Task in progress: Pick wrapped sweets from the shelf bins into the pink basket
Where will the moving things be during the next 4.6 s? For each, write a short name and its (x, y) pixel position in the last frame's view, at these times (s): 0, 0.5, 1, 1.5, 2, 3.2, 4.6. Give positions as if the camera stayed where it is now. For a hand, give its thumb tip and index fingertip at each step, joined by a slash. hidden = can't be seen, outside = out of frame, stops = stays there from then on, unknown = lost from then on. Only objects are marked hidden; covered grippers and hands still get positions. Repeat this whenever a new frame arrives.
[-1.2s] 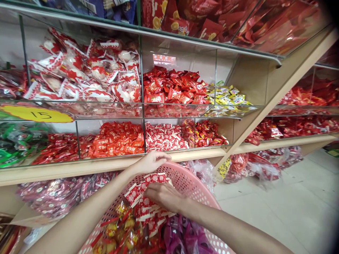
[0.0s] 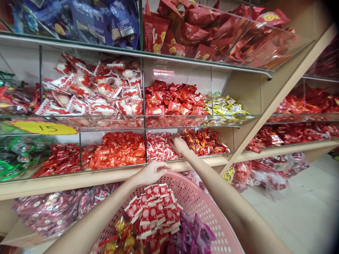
pink perforated plastic basket: (165, 231) (164, 234) (163, 244) (163, 241) (163, 243) (163, 237) (163, 238)
red and white wrapped sweet: hidden hidden (176, 148) (165, 171) (152, 196) hidden hidden
left hand: (168, 171)/(173, 170) (168, 171)/(174, 170) (168, 171)/(174, 171) (171, 177)/(168, 183) (168, 170)/(174, 169) stops

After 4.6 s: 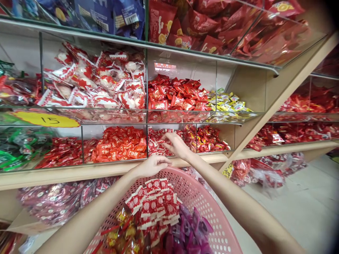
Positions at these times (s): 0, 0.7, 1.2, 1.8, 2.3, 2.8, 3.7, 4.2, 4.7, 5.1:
red and white wrapped sweet: (163, 141) (154, 196) (148, 189) hidden hidden hidden hidden hidden hidden hidden
red and white wrapped sweet: hidden hidden hidden hidden hidden hidden (169, 153) (170, 159) (167, 183) (159, 182)
left hand: (169, 165)/(173, 165) (169, 165)/(173, 165) (168, 166)/(173, 165) (168, 165)/(173, 164) (169, 167)/(172, 167) (169, 165)/(173, 165) (171, 165)/(172, 170) (168, 166)/(166, 169) (170, 163)/(174, 165) (169, 164)/(173, 165)
right hand: (163, 143)/(162, 142) (152, 201)/(156, 198) (153, 193)/(145, 189) (155, 189)/(150, 190) (161, 170)/(158, 171) unknown

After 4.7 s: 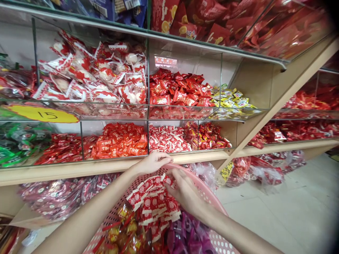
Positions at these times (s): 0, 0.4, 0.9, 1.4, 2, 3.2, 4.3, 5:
red and white wrapped sweet: (168, 180) (160, 179) hidden hidden hidden hidden hidden hidden
red and white wrapped sweet: hidden hidden hidden hidden hidden (171, 163) (156, 189) hidden
right hand: (168, 184)/(166, 177) (162, 181)/(159, 175) (169, 187)/(169, 179) (172, 156)/(174, 157) (174, 143)/(168, 143) (176, 158)/(176, 161) (156, 191)/(160, 191) (171, 145)/(174, 150)

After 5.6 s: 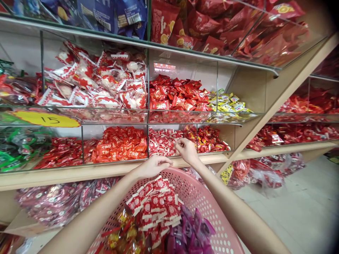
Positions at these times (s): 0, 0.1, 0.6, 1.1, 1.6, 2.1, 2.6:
pink perforated plastic basket: (163, 229) (163, 230) (162, 238) outside outside outside (160, 249)
red and white wrapped sweet: (177, 142) (179, 142) (178, 156) (180, 199) (175, 202) (168, 199) hidden
left hand: (170, 165)/(174, 165) (170, 165)/(174, 165) (171, 166)/(175, 166) (162, 167)/(169, 165) (145, 180)/(153, 173) stops
right hand: (176, 144)/(176, 148) (179, 143)/(179, 147) (184, 155)/(183, 157) (183, 195)/(184, 199) (178, 201)/(178, 207) (180, 202)/(174, 202) (172, 214)/(174, 211)

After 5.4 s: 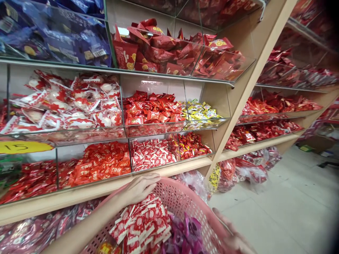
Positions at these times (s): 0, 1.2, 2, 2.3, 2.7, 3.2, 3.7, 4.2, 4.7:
pink perforated plastic basket: (154, 238) (154, 241) (152, 251) (150, 252) (151, 250) (151, 248) (153, 247) (153, 244) (154, 248)
red and white wrapped sweet: hidden (163, 159) (159, 174) (154, 194) (141, 207) hidden hidden hidden hidden
left hand: (155, 185)/(164, 179) (156, 184)/(164, 179) (146, 183)/(163, 178) (148, 182)/(162, 179) (145, 183)/(160, 180) (147, 183)/(160, 179) stops

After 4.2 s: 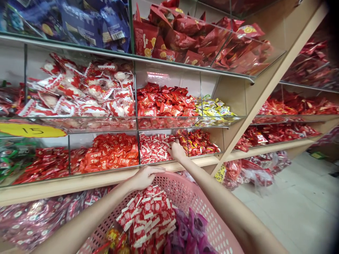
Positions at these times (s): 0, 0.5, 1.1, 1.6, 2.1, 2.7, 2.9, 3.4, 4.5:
red and white wrapped sweet: hidden (170, 145) (156, 192) hidden hidden hidden hidden hidden hidden
right hand: (168, 148)/(169, 147) (170, 145)/(168, 145) (160, 194)/(159, 197) (138, 207)/(138, 208) (148, 158)/(146, 159) (157, 148)/(159, 145) (154, 148)/(158, 144) (164, 159)/(166, 158) (144, 190)/(141, 185)

